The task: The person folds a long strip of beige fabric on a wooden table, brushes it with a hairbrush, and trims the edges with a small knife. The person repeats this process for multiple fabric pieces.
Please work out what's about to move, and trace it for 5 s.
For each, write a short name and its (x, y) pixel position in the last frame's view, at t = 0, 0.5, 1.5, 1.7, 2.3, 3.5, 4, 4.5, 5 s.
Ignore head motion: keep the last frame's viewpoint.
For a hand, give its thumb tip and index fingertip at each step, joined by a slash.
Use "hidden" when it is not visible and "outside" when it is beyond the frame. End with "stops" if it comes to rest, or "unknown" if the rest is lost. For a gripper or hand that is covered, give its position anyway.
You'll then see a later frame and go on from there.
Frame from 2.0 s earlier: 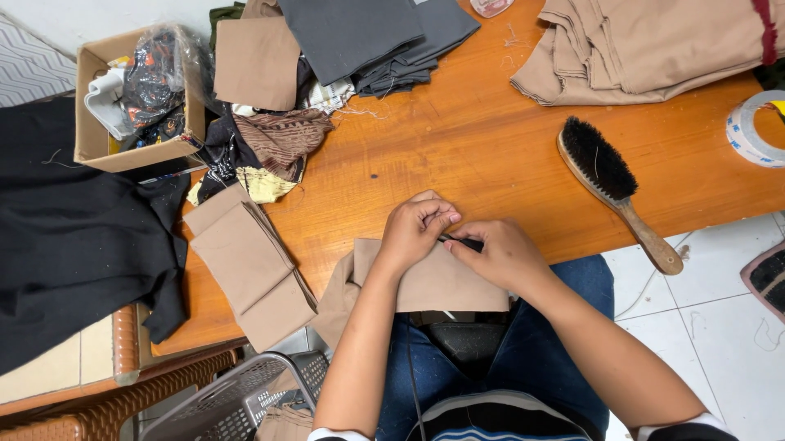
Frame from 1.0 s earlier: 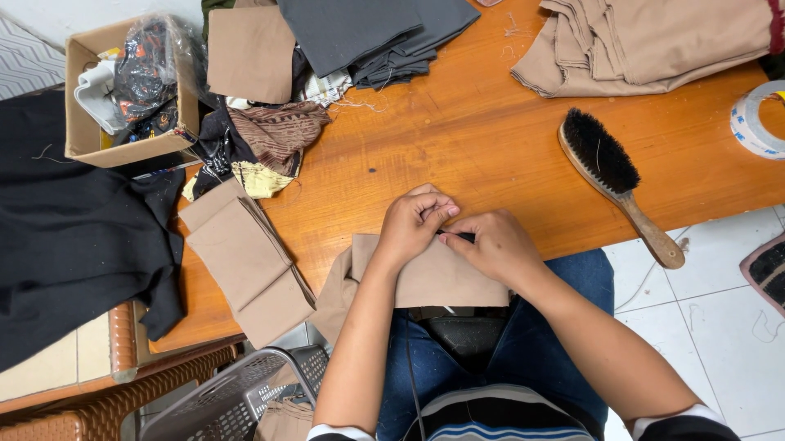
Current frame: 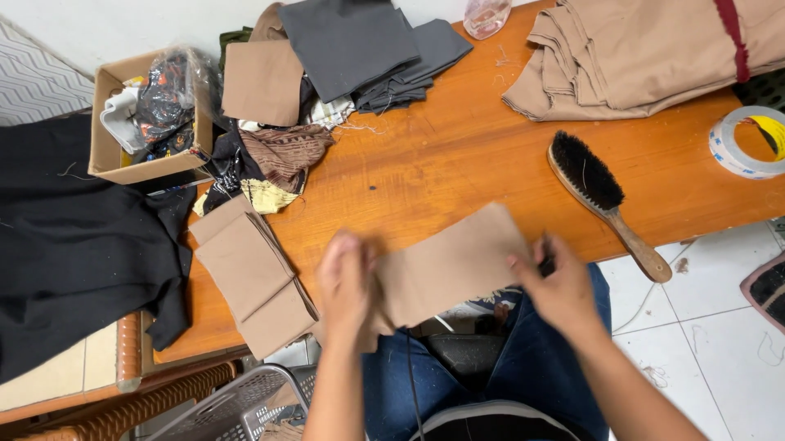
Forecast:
long beige fabric strip: (435, 272) (474, 248) (461, 234) (463, 233) (456, 233) (451, 228) (459, 210) (455, 214) (444, 229)
wooden hairbrush with black bristles: (604, 202) (606, 204) (612, 207) (610, 206) (448, 376) (512, 184) (456, 303) (472, 293) (430, 346)
small black thread snips: (546, 258) (607, 142) hidden hidden hidden (553, 184) (505, 314) (519, 302) (483, 339)
left hand: (352, 237)/(368, 258) (348, 357)/(306, 355) (342, 399)/(369, 363) (387, 379)/(383, 347) (367, 376)/(371, 356) (352, 360)/(357, 333) (372, 340)/(351, 312) (352, 351)/(340, 316) (335, 354)/(339, 317)
right hand: (508, 259)/(539, 267) (568, 147)/(597, 154) (609, 241)/(640, 229) (622, 242)/(640, 250) (488, 368)/(504, 368) (530, 192)/(540, 195) (489, 320)/(494, 325) (498, 306)/(512, 306) (467, 342)/(479, 335)

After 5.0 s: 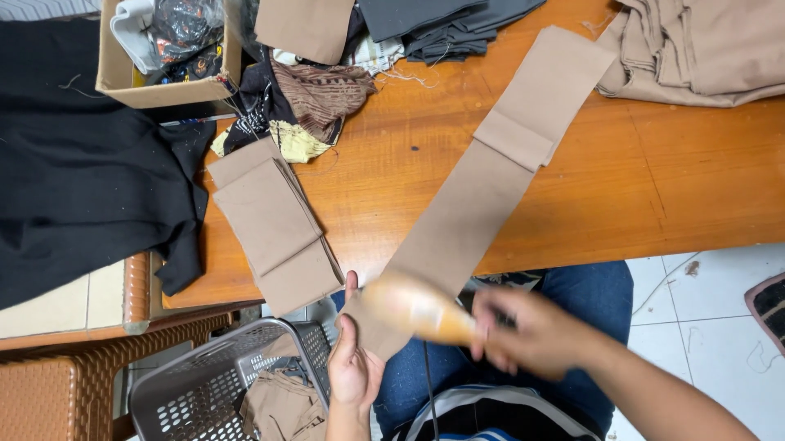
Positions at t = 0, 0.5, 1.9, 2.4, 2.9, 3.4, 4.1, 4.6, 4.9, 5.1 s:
long beige fabric strip: (476, 198) (467, 202) (496, 131) (488, 129) (518, 126) (511, 124) (498, 130) (495, 136) (502, 135) (504, 129)
wooden hairbrush with black bristles: (444, 318) (542, 190) (565, 183) (519, 272) (631, 163) (539, 229) (522, 311) (506, 330) (536, 268) (503, 328)
small black thread snips: (503, 318) (597, 194) (626, 191) (583, 278) (710, 168) (594, 204) (587, 291) (557, 317) (610, 274) (560, 320)
left hand: (346, 316)/(351, 278) (369, 322)/(369, 296) (408, 242)/(404, 208) (403, 191)/(454, 166) (482, 136)/(518, 120) (485, 77)/(500, 81) (516, 110)/(511, 47) (503, 116)/(515, 74) (509, 113)/(524, 53) (515, 109)/(527, 38)
right hand: (485, 319)/(499, 314) (563, 203)/(579, 208) (588, 199)/(609, 204) (551, 285)/(567, 293) (662, 179)/(688, 184) (573, 228)/(589, 218) (564, 298)/(578, 298) (558, 323)/(553, 322) (572, 286)/(592, 296) (537, 324)/(557, 327)

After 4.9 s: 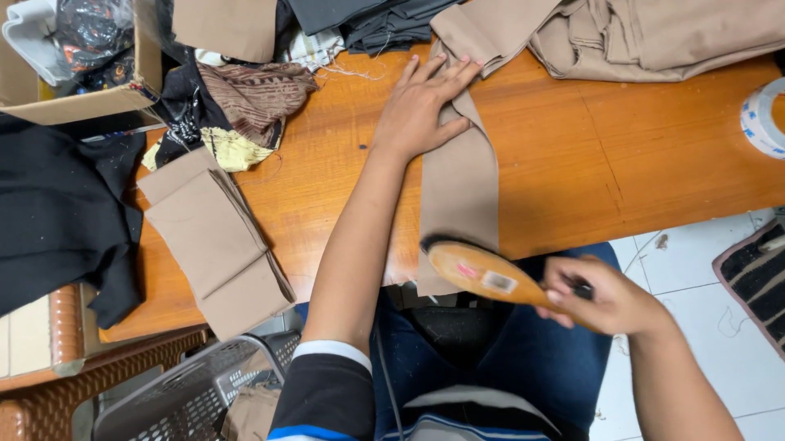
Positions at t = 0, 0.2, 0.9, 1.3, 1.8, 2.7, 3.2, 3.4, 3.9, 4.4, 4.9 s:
long beige fabric strip: (466, 147) (467, 142) (479, 147) (477, 202) (456, 181) (474, 184) (457, 252) (456, 259) (455, 244) (453, 234) (462, 231)
wooden hairbrush with black bristles: (509, 283) (483, 345) (581, 315) (726, 173) (749, 141) (745, 143) stops
small black thread snips: (580, 289) (537, 335) (660, 357) hidden hidden hidden (611, 206) (563, 267) (542, 174) (491, 303) (477, 266)
left hand: (471, 124)/(480, 64) (476, 120)/(481, 49) (489, 175)/(440, 62) (420, 310)/(379, 261) (428, 334)/(397, 309) (382, 317)/(366, 297) (403, 338)/(409, 303) (401, 337)/(414, 307) (395, 335)/(417, 305) (406, 335)/(428, 301) (407, 327)/(432, 296)
right hand: (544, 304)/(565, 311) (514, 341)/(534, 342) (613, 346)/(645, 355) (717, 221)/(747, 229) (705, 158)/(770, 146) (591, 13)/outside (563, 199)/(585, 213) (503, 278)/(551, 278) (512, 175)/(549, 185) (448, 287)/(481, 289) (488, 370)/(487, 375)

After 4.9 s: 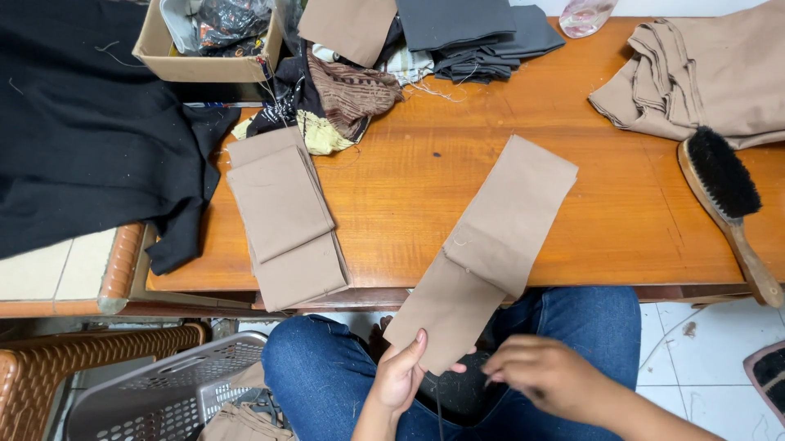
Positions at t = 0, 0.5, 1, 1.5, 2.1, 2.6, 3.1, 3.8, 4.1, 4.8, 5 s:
long beige fabric strip: (487, 251) (479, 259) (486, 255) (492, 248) (487, 246) (481, 255) (481, 253) (491, 252) (495, 234) (507, 233) (507, 234)
wooden hairbrush with black bristles: (729, 208) (729, 208) (729, 208) (729, 208) (729, 208) (729, 208) (729, 208) (729, 208) (737, 201) (614, 202) (632, 204)
small black thread snips: (501, 275) (493, 241) (488, 217) (564, 278) (526, 277) (518, 265) (517, 281) (706, 330) (768, 235) hidden hidden
left hand: (425, 329)/(448, 310) (426, 332)/(450, 311) (425, 330)/(450, 309) (427, 331)/(454, 312) (428, 334)/(453, 313) (429, 333)/(454, 314) (430, 333)/(456, 315) (428, 356)/(442, 319) (386, 334)/(394, 362) (468, 300)/(460, 268) (460, 308)/(457, 275)
right hand: (497, 380)/(496, 385) (464, 272)/(496, 240) (467, 213)/(494, 218) (517, 300)/(571, 277) (480, 268)/(530, 285) (487, 252)/(521, 272) (477, 274)/(516, 283) (663, 304)/(675, 322) (714, 229)/(757, 225) (626, 222)/(615, 236) (637, 224)/(628, 250)

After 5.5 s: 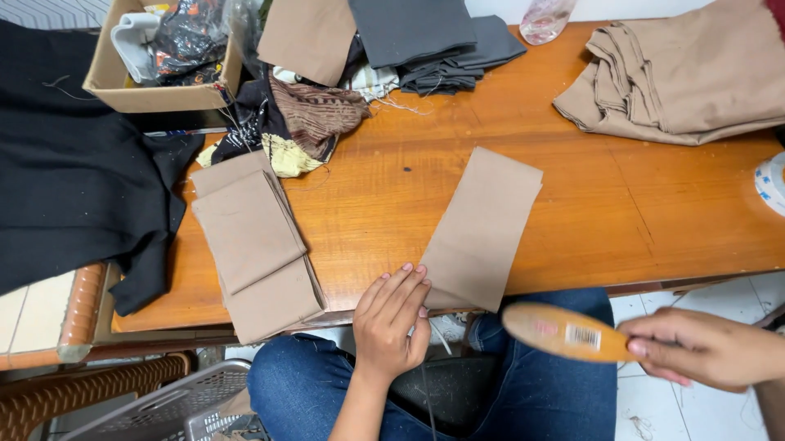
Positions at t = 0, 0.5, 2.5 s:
long beige fabric strip: (481, 235) (487, 230) (456, 210)
wooden hairbrush with black bristles: (595, 339) (544, 299) (522, 344)
left hand: (419, 307)/(430, 281) (441, 323)/(441, 297) outside/(342, 433)
right hand: (627, 349)/(639, 371) (550, 307)/(575, 334) (542, 351)/(541, 368)

